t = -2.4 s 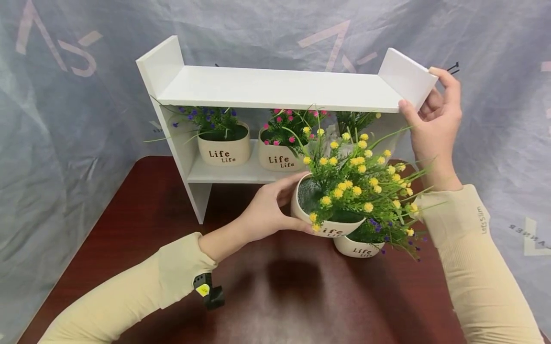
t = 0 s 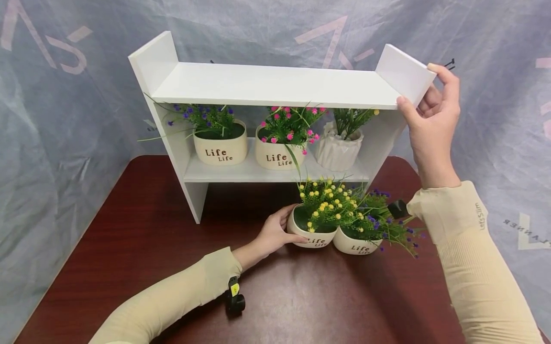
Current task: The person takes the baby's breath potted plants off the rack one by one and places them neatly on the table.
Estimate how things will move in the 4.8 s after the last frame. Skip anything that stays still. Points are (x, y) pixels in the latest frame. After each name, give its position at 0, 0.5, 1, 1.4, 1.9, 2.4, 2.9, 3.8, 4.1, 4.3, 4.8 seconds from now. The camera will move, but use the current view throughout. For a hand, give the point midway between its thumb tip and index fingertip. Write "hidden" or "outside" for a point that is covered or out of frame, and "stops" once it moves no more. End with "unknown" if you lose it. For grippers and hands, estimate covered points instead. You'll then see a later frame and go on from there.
left hand: (305, 222) (305, 225) (303, 228) (301, 226) (291, 224) (282, 228) (274, 228) (259, 209) (256, 199) (255, 190) (237, 150)

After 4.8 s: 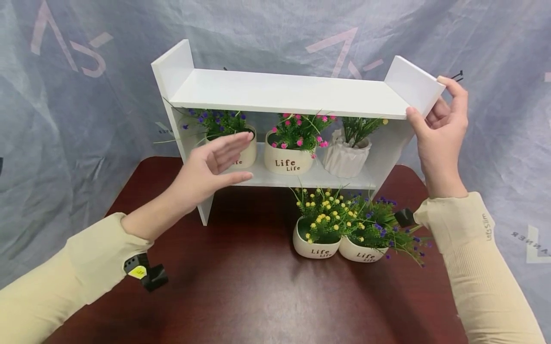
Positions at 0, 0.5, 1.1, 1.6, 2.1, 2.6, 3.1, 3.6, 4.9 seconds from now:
left hand: (248, 154) (216, 102) (163, 63) (159, 65) (164, 71) (173, 87) (172, 93) stops
right hand: (424, 94) (424, 94) (426, 94) (426, 94) (425, 93) (425, 94) (425, 93) (425, 95) (406, 100)

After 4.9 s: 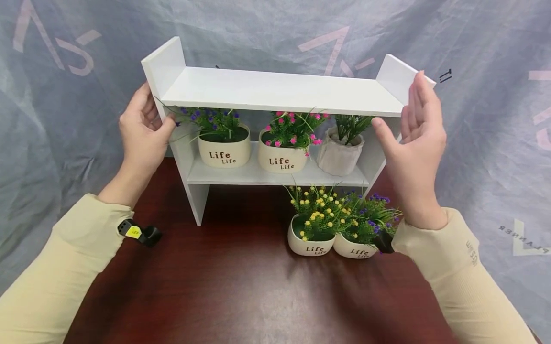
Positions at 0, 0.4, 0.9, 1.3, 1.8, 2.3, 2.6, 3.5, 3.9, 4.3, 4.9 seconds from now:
purple-flowered plant in cream pot: (223, 138) (223, 138) (223, 138) (223, 138) (223, 138) (223, 138) (223, 138) (219, 138) (219, 138) (212, 143) (212, 143)
right hand: (397, 98) (363, 126) (285, 175) (233, 209) (236, 180) (244, 154) (242, 143) (240, 142) (239, 142) (236, 151) (230, 150)

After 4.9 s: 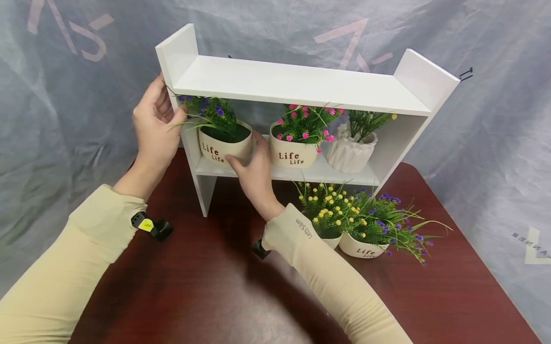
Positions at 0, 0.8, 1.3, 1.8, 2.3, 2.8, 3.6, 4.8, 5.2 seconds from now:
purple-flowered plant in cream pot: (222, 135) (222, 135) (222, 136) (226, 139) (237, 149) (245, 162) (260, 175) (234, 206) (236, 213)
right hand: (240, 142) (237, 143) (233, 144) (237, 148) (250, 159) (262, 173) (280, 188) (253, 215) (254, 219)

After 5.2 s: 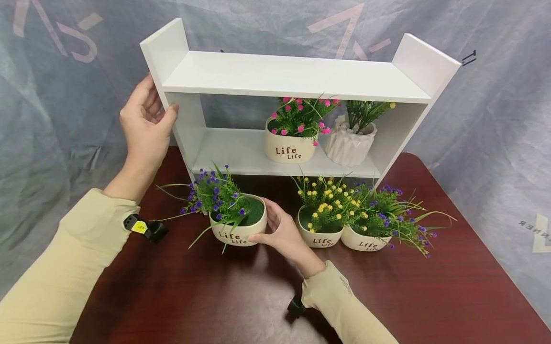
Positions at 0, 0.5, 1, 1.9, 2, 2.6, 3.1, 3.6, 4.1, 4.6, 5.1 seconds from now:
purple-flowered plant in cream pot: (233, 211) (237, 216) (241, 220) (249, 215) (249, 215) (252, 212) (255, 211) (257, 211) (259, 216) stops
right hand: (253, 217) (254, 222) (256, 225) (269, 221) (270, 220) (268, 220) (271, 222) (274, 227) (273, 229) (277, 220) (279, 218)

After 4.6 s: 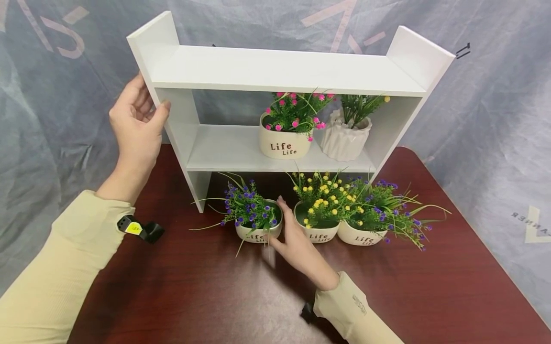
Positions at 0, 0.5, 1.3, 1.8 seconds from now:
right hand: (273, 217) (275, 215) (287, 206) (314, 179)

